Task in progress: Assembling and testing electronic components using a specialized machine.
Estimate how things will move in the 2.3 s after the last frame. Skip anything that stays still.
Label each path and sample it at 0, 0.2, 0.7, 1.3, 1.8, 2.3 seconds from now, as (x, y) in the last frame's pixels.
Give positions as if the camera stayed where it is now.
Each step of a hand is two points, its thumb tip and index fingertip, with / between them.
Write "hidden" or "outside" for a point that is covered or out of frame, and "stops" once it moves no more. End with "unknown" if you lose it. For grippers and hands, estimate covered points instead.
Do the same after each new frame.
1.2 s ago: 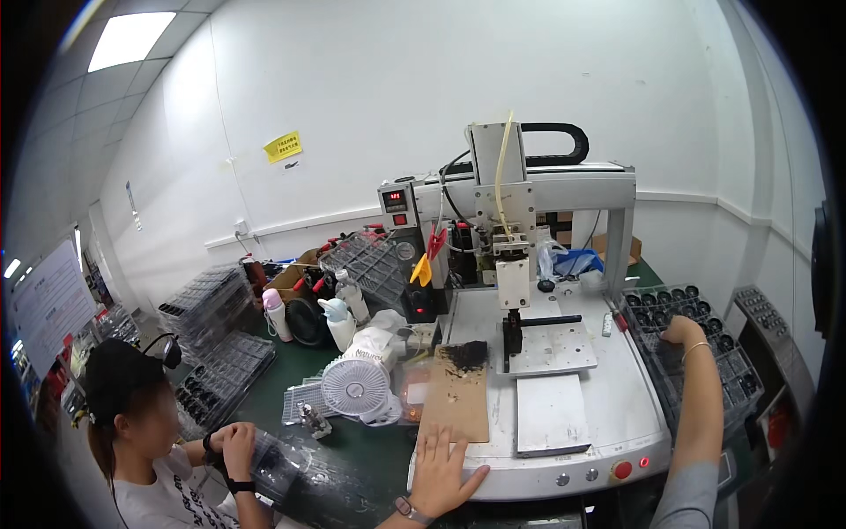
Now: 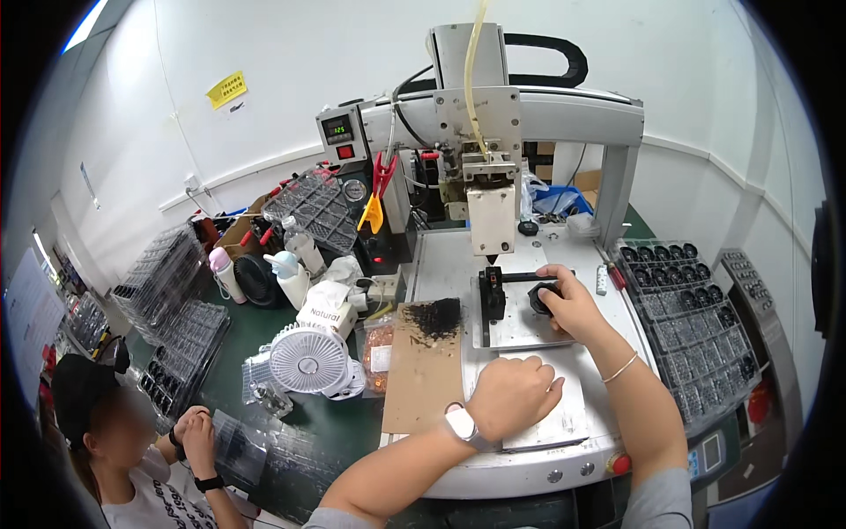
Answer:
round black plastic housing: (543, 299) (530, 315) (529, 332) (531, 327) (533, 322) (497, 316)
round black housing with orange flex cable: (494, 295) (494, 295) (500, 324) (501, 317) (499, 328) (308, 429)
left hand: (558, 380)/(536, 384) (514, 335)/(496, 327) (508, 327)/(491, 335) (513, 322)/(497, 331) (516, 331)/(497, 342) (322, 422)/(312, 431)
right hand: (542, 293)/(541, 278) (539, 315)/(518, 295) (536, 333)/(517, 327) (536, 338)/(514, 328) (534, 319)/(528, 303) (500, 302)/(506, 300)

